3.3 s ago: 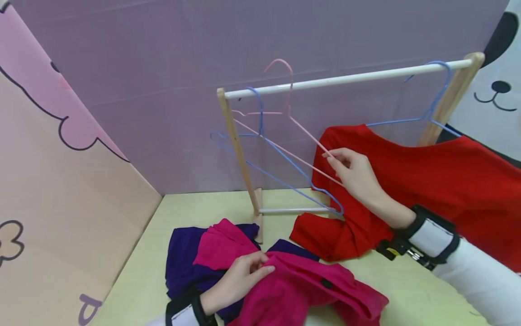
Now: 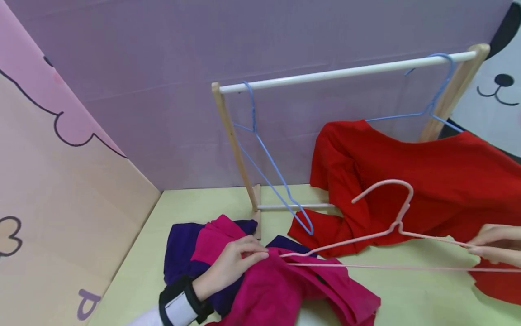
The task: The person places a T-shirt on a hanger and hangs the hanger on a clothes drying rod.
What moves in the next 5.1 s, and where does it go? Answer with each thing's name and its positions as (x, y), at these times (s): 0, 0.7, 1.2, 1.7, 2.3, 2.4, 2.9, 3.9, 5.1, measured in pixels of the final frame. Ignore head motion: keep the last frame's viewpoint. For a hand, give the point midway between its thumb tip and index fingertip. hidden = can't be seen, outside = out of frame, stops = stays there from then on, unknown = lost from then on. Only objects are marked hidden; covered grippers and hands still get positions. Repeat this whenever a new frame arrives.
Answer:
pink wire hanger: (398, 226) (328, 239) (290, 241) (281, 234) (275, 230) (275, 230) (270, 230) (257, 237) (292, 258)
magenta T-shirt: (283, 283) (280, 287) (279, 281) (275, 278) (269, 276) (269, 276) (268, 275) (286, 281) (291, 289)
left hand: (271, 255) (280, 265) (283, 252) (276, 245) (271, 241) (271, 241) (266, 242) (253, 251) (283, 265)
right hand: (465, 247) (396, 253) (352, 263) (343, 253) (311, 298) (309, 303) (326, 311) (394, 297) (333, 277)

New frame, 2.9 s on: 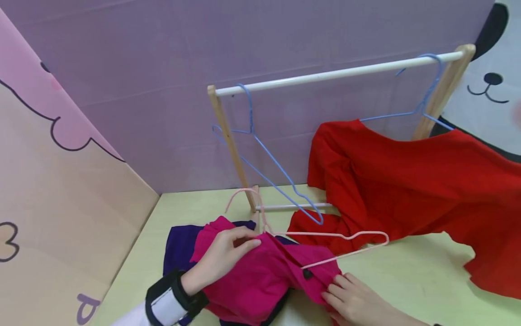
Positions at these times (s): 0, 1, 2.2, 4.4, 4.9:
pink wire hanger: (268, 229) (255, 237) (290, 256) hidden (423, 121)
magenta T-shirt: (267, 273) (284, 279) (289, 287) hidden (403, 203)
left hand: (264, 241) (252, 251) (281, 263) (271, 269) (269, 271)
right hand: (324, 308) (390, 291) (330, 273) unknown

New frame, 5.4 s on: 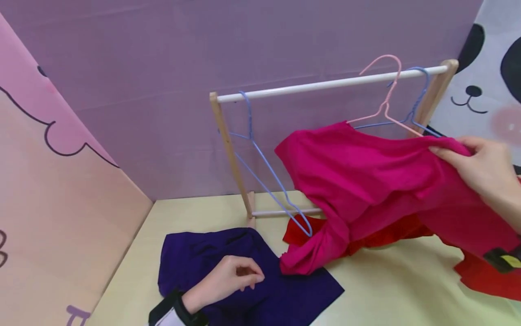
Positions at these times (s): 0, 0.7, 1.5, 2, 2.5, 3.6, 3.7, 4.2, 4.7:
pink wire hanger: (385, 106) (378, 118) stops
dark purple T-shirt: (226, 252) (226, 252) (226, 252) (226, 252) (245, 270) (255, 261) (255, 261) (273, 253) (295, 257)
left hand: (264, 277) (263, 282) (262, 289) (258, 315) (254, 320) (234, 274) (237, 266) (262, 241) (283, 247)
right hand: (439, 148) (423, 157) (430, 155) (394, 209) (361, 252) (357, 267) (353, 268) (322, 272) (320, 253)

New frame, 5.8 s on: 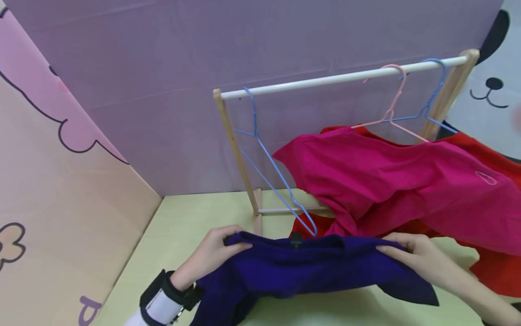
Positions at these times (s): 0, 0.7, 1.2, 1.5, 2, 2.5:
dark purple T-shirt: (297, 269) (299, 276) (293, 280) (293, 279) (293, 282) hidden
left hand: (254, 241) (262, 246) (264, 249) (264, 251) (262, 259) unknown
right hand: (377, 246) (355, 239) (310, 205) (293, 194) (296, 182) unknown

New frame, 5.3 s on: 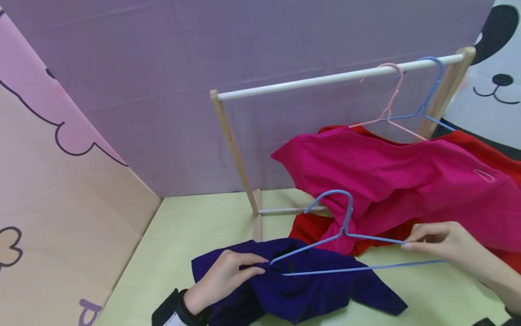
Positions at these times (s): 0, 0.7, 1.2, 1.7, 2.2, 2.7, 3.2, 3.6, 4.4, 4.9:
blue wire hanger: (344, 231) (287, 234) (265, 251) (262, 251) (258, 253) (256, 253) (250, 245) (244, 244) (241, 241) (254, 245)
dark purple T-shirt: (293, 285) (290, 284) (286, 289) (284, 289) (283, 290) (284, 290) (284, 283) (283, 275) (286, 274) (290, 283)
left hand: (267, 266) (256, 255) (263, 259) (265, 258) (260, 263) (263, 261) (252, 252) (249, 252) (244, 251) (258, 253)
right hand: (405, 243) (345, 250) (321, 266) (317, 267) (324, 255) (307, 267) (334, 272) (350, 268) (365, 258) (351, 259)

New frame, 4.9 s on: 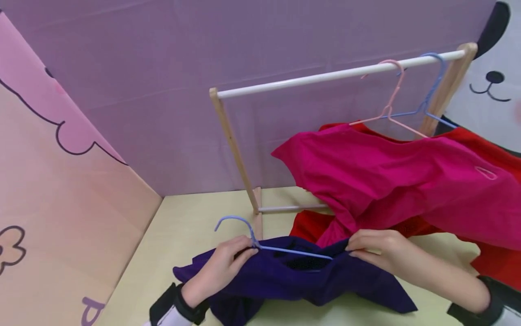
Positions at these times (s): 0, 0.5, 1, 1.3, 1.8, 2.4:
blue wire hanger: (255, 243) (270, 241) (275, 235) (287, 226) (303, 209) hidden
dark purple T-shirt: (291, 281) (286, 280) (289, 275) (289, 279) (297, 272) hidden
left hand: (258, 251) (273, 248) (272, 244) (265, 244) (252, 242) unknown
right hand: (351, 257) (328, 256) (336, 253) (349, 247) (371, 231) unknown

